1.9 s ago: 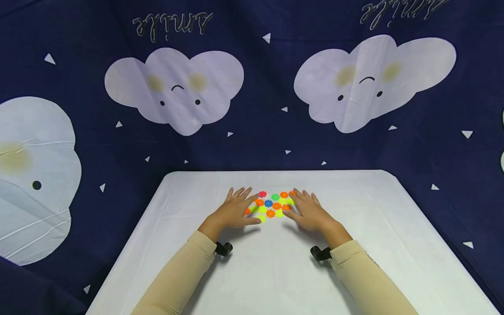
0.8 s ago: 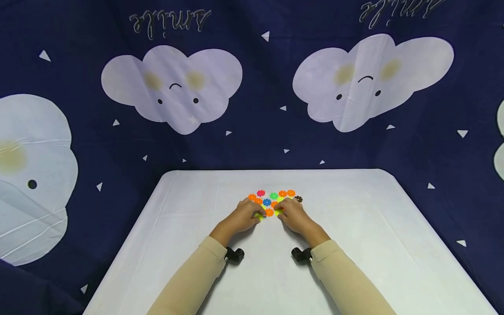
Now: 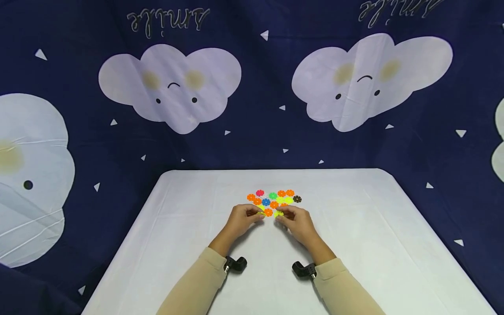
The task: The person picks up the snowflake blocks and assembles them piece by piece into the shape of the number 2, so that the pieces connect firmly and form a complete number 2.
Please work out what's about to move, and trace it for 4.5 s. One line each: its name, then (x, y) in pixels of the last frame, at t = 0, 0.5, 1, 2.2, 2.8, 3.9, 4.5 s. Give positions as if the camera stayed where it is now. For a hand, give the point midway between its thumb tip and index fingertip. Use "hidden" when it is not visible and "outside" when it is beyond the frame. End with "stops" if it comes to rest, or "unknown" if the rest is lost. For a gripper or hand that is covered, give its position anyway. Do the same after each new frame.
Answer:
yellow snowflake block: (279, 214) (273, 215) (272, 217) (266, 213) stops
right hand: (277, 215) (272, 217) (273, 218) (292, 213) (282, 214) (276, 218) (276, 218)

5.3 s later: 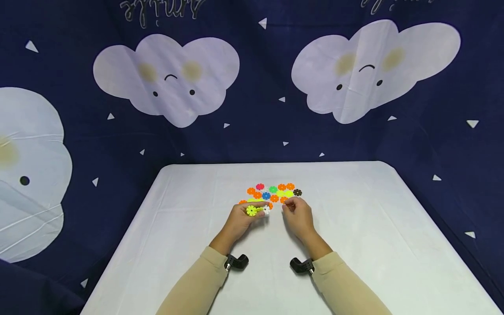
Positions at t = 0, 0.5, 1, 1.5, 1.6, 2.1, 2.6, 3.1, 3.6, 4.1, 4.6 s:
white snowflake block: (266, 209) (264, 207) (263, 207) (260, 204) (260, 203) (260, 204) (262, 206) (259, 202) stops
orange snowflake block: (283, 199) (283, 199) (283, 199) (283, 199) (283, 199) (283, 199) (283, 199) (283, 199) (283, 198) (285, 201) (273, 208)
left hand: (267, 209) (263, 206) (262, 206) (260, 204) (260, 203) (261, 205) (263, 205) (260, 203) stops
right hand: (283, 206) (270, 200) (265, 207) (270, 207) (270, 207) (267, 210) (268, 209) (279, 204) (283, 199) (283, 201) (275, 207)

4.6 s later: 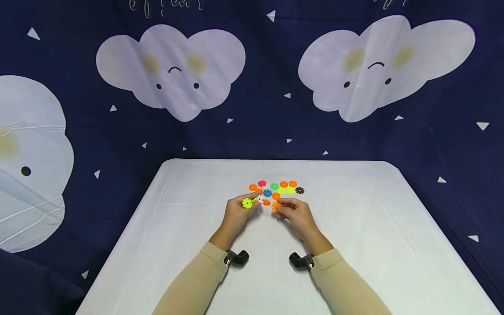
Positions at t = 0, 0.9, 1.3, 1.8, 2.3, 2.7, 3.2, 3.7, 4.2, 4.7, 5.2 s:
yellow snowflake block: (247, 203) (248, 204) (249, 204) (247, 203) (246, 202) (246, 203) (246, 203) (242, 210) (235, 205) stops
yellow snowflake block: (254, 200) (255, 202) (257, 202) (255, 200) (253, 199) (253, 200) (253, 200) (248, 206) (240, 200) stops
white snowflake block: (260, 198) (261, 201) (263, 201) (262, 199) (259, 197) (259, 198) (258, 197) (253, 201) (245, 196) stops
orange snowflake block: (265, 202) (267, 204) (269, 205) (267, 203) (266, 201) (266, 201) (265, 201) (263, 203) (253, 197) stops
orange snowflake block: (276, 207) (273, 209) (273, 210) (273, 207) (272, 205) (271, 204) (270, 205) (267, 207) (259, 198) stops
right hand: (277, 205) (275, 207) (275, 207) (276, 203) (288, 198) (283, 197) (272, 204) (271, 204) (278, 198) (274, 198) (274, 202)

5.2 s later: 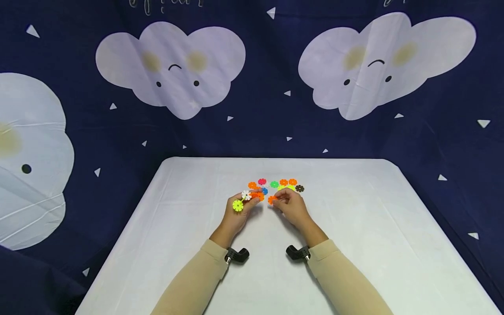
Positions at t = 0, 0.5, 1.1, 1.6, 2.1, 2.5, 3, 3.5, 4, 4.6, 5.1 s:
orange snowflake block: (272, 199) (267, 202) (266, 202) (265, 202) (266, 201) (261, 199) (262, 201) (264, 202) (263, 202) (263, 202) (261, 197)
yellow snowflake block: (291, 187) (291, 187) (291, 187) (291, 187) (291, 187) (291, 187) (291, 187) (291, 187) (290, 189) (290, 192) (268, 201)
right hand: (274, 200) (270, 203) (270, 204) (269, 204) (269, 204) (276, 197) (300, 186) (289, 188) (288, 187) (286, 193) (270, 202)

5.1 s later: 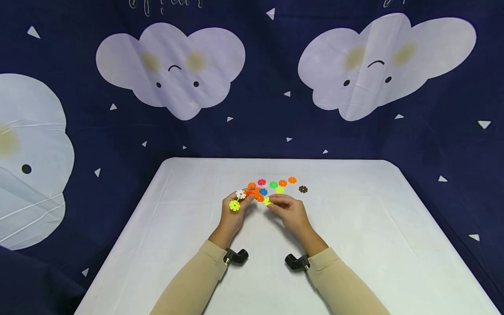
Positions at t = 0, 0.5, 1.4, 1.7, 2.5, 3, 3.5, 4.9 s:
yellow snowflake block: (235, 206) (233, 204) (235, 208) (237, 214) (240, 221) (238, 219) (239, 218) (245, 224)
yellow snowflake block: (237, 199) (236, 199) (238, 202) (239, 206) (238, 213) (236, 211) (236, 211) (242, 216)
white snowflake block: (240, 194) (240, 194) (241, 195) (241, 199) (236, 205) (233, 204) (233, 204) (238, 207)
orange snowflake block: (248, 192) (248, 192) (248, 194) (248, 196) (240, 199) (237, 197) (237, 197) (242, 201)
orange snowflake block: (255, 193) (255, 194) (255, 193) (254, 194) (245, 196) (242, 194) (241, 194) (245, 198)
orange snowflake block: (260, 198) (260, 198) (261, 197) (260, 197) (252, 194) (249, 192) (248, 191) (251, 196)
yellow snowflake block: (267, 201) (265, 201) (265, 200) (266, 200) (260, 196) (257, 193) (255, 192) (258, 196)

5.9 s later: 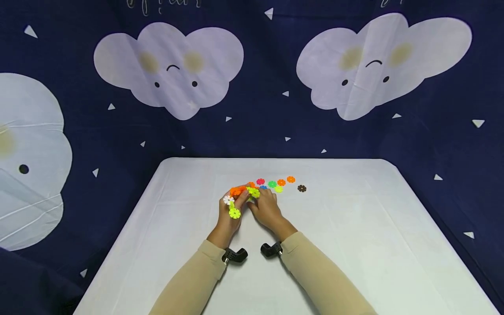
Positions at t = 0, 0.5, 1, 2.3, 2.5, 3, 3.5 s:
yellow snowflake block: (235, 213) (236, 214) (236, 215) (241, 220) (244, 223) (238, 219) (230, 214)
yellow snowflake block: (232, 207) (233, 208) (233, 208) (237, 212) (240, 216) (236, 211) (228, 207)
white snowflake block: (228, 199) (230, 201) (229, 201) (233, 205) (236, 209) (232, 203) (225, 200)
yellow snowflake block: hidden (252, 199) (263, 193) (266, 197) (267, 196) (265, 198) (258, 193)
right hand: (250, 197) (249, 196) (262, 195) (265, 196) (266, 196) (263, 198) (258, 203)

